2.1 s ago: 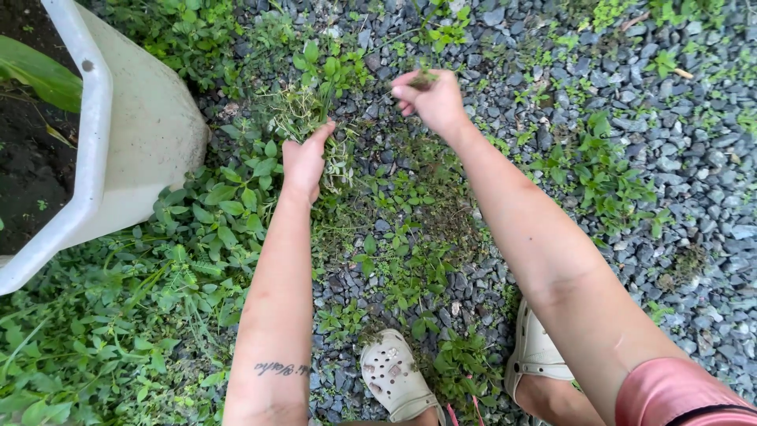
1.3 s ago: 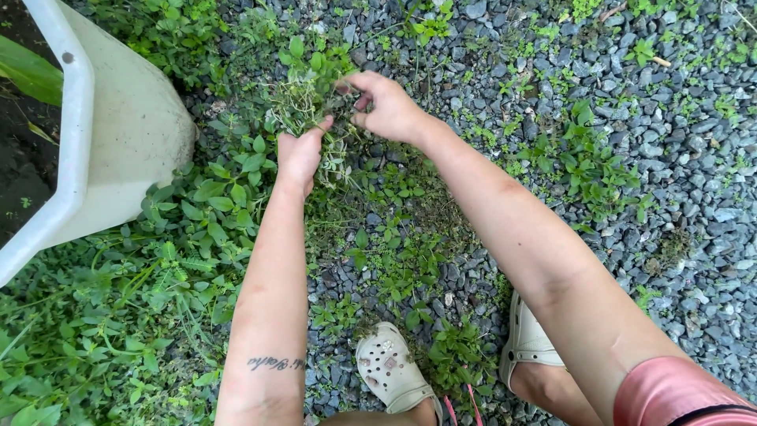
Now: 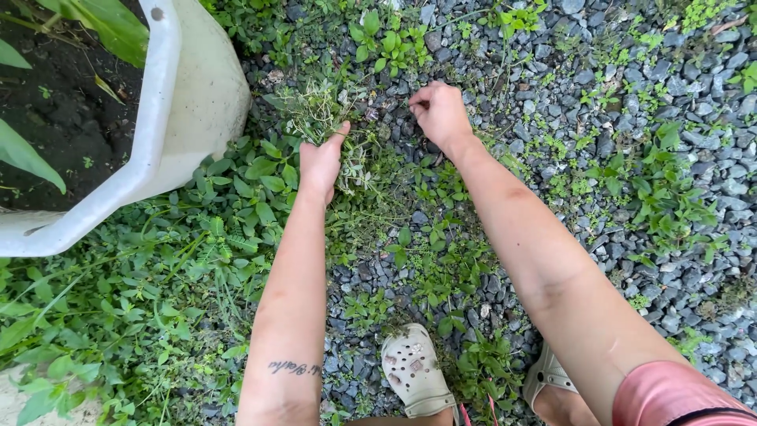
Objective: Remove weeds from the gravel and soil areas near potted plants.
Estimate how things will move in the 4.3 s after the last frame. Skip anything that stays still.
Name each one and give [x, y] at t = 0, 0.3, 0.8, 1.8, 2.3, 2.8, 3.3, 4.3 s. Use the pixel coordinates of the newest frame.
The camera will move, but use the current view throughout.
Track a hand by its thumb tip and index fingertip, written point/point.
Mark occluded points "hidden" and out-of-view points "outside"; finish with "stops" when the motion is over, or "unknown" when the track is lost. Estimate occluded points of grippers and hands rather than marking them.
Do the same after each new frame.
bunch of pulled green weeds: [323, 117] [321, 116] [323, 116] [329, 107] [338, 105] [334, 109] stops
left hand: [345, 125]/[332, 131] [347, 122]/[333, 130] [347, 124]/[329, 134] [354, 117]/[332, 125] [365, 112]/[344, 122] [359, 118]/[331, 133] stops
right hand: [414, 109]/[409, 104] [411, 105]/[413, 101] [425, 105]/[417, 105] [443, 103]/[446, 99] [423, 107]/[420, 98] [425, 111]/[410, 93] [408, 129]/[406, 98] [417, 97]/[412, 97]

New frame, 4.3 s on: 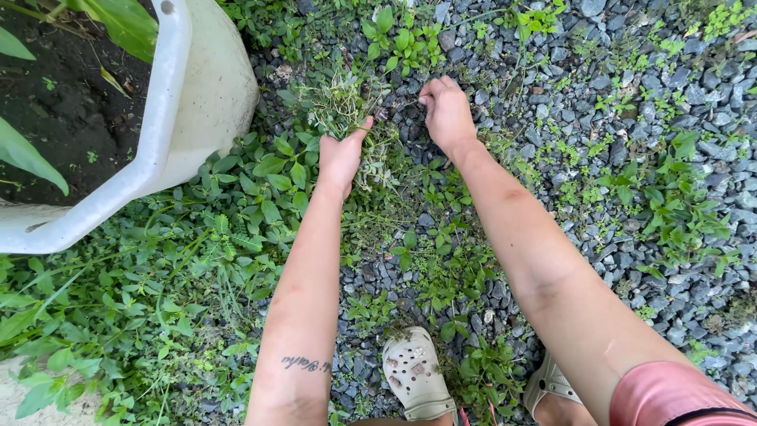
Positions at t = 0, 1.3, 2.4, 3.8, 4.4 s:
bunch of pulled green weeds: [342, 109] [342, 108] [356, 92] [450, 59] [474, 47]
left hand: [368, 119]/[347, 130] [370, 118]/[352, 125] [389, 103]/[357, 117] [484, 71]/[476, 68] [505, 65]/[493, 67]
right hand: [430, 99]/[425, 98] [429, 117]/[425, 115] [441, 87]/[435, 85] [492, 67]/[475, 50] [526, 94]/[502, 67]

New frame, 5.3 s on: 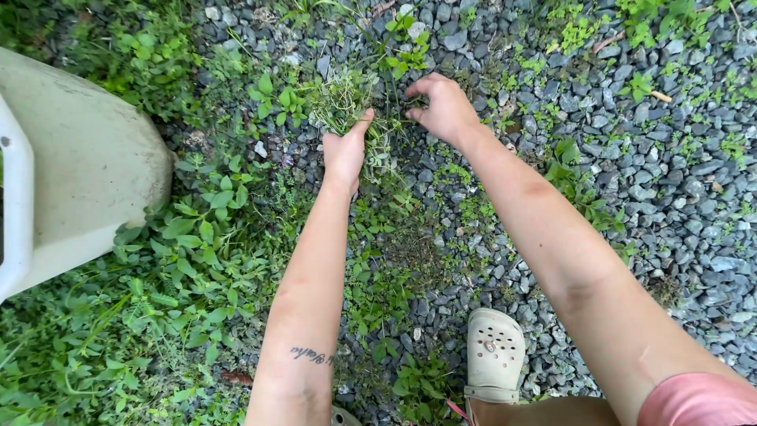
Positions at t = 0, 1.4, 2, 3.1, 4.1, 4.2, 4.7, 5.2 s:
bunch of pulled green weeds: [344, 105] [370, 101] [387, 104] [387, 96] [382, 100] [382, 100] [381, 101] [373, 101]
left hand: [371, 111]/[357, 124] [392, 96]/[383, 106] [413, 115]/[408, 111] [413, 108]/[408, 102] [408, 110]/[400, 106] [409, 109]/[401, 105] [408, 109]/[402, 104] [401, 112]/[393, 107]
right hand: [409, 115]/[408, 95] [402, 104]/[402, 99] [484, 91]/[480, 67] [470, 77]/[471, 71] [488, 55]/[480, 48] [481, 54]/[474, 46] [458, 84]/[441, 70] [466, 74]/[460, 69]

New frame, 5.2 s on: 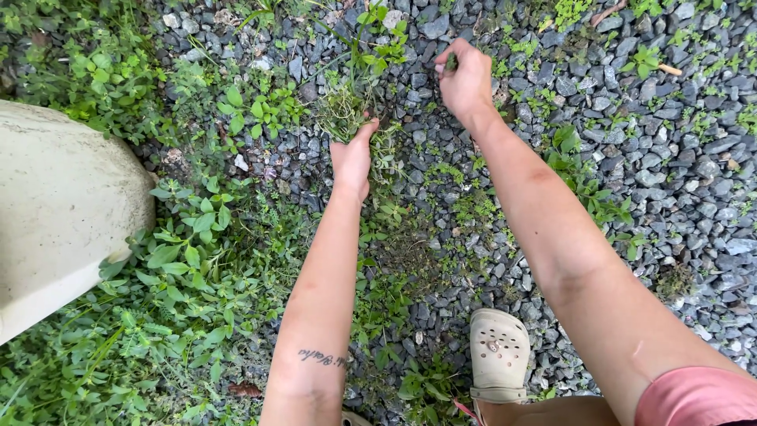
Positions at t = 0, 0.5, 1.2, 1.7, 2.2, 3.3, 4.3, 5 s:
bunch of pulled green weeds: [345, 114] [345, 118] [363, 133] [361, 137] [296, 171] [259, 219] [271, 214] [267, 216]
small green weed tuft: hidden hidden hidden hidden hidden [342, 197] [363, 190] [372, 171]
left hand: [376, 123]/[369, 116] [373, 127]/[367, 113] [393, 145]/[400, 139] [389, 154]/[391, 145] [325, 181]/[328, 177] [287, 223]/[295, 218] [295, 219]/[302, 215] [293, 220]/[302, 216]
right hand: [448, 71]/[440, 66] [425, 73]/[420, 71] [404, 146]/[394, 132] [415, 153]/[377, 129] [388, 150]/[367, 123] [359, 205]/[333, 193] [364, 203]/[352, 192] [369, 182]/[365, 178]

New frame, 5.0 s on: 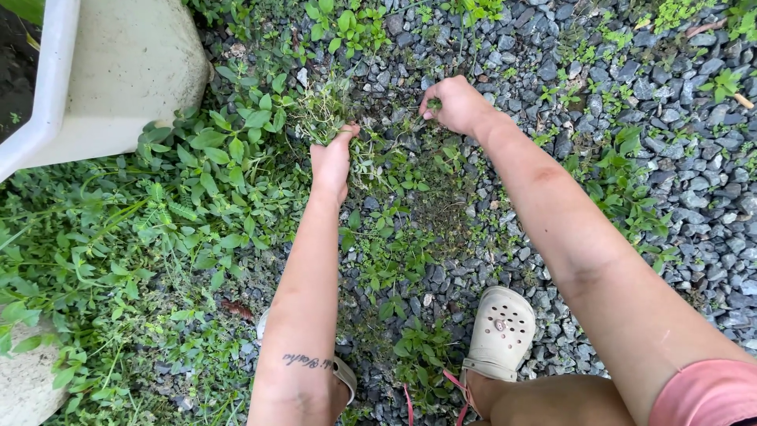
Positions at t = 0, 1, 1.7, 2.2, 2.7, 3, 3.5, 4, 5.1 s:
bunch of pulled green weeds: [325, 117] [326, 118] [328, 117] [338, 114] [320, 120] [315, 119] [320, 118] [339, 118] [370, 102]
small green weed tuft: [433, 105] hidden hidden [445, 80] [413, 126] [404, 133] [417, 122] [444, 118] [410, 124]
left hand: [350, 128]/[356, 128] [354, 127]/[357, 129] [357, 126]/[357, 128] [368, 126]/[367, 125] [347, 131]/[350, 129] [344, 129]/[339, 130] [350, 129]/[342, 132] [365, 129]/[367, 129] [397, 96]/[390, 95]
right hand: [426, 116]/[424, 112] [440, 124]/[433, 122] [447, 125]/[424, 109] [423, 87]/[428, 93] [431, 132]/[394, 117] [418, 137]/[385, 119] [438, 121]/[408, 117] [448, 128]/[428, 119] [439, 133]/[393, 100]

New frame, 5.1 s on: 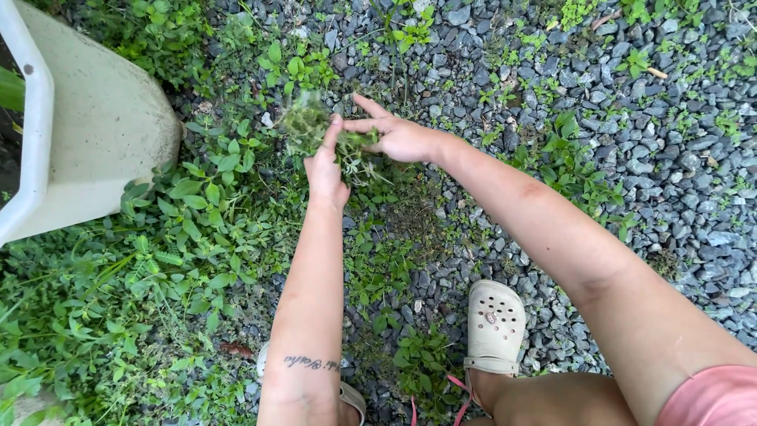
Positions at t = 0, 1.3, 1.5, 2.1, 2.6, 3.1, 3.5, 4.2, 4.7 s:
bunch of pulled green weeds: [317, 128] [332, 129] [333, 131] [326, 131] stops
left hand: [338, 119]/[336, 119] [333, 155]/[301, 124] [334, 161]/[300, 126] [324, 158]/[303, 130] stops
right hand: [386, 146]/[338, 123] [376, 107]/[375, 84] [374, 112]/[372, 79] [389, 85]/[387, 89] [381, 93]/[374, 90] [367, 103]/[361, 96] [367, 94]/[367, 93] [358, 109]/[343, 75] [368, 83]/[361, 79]

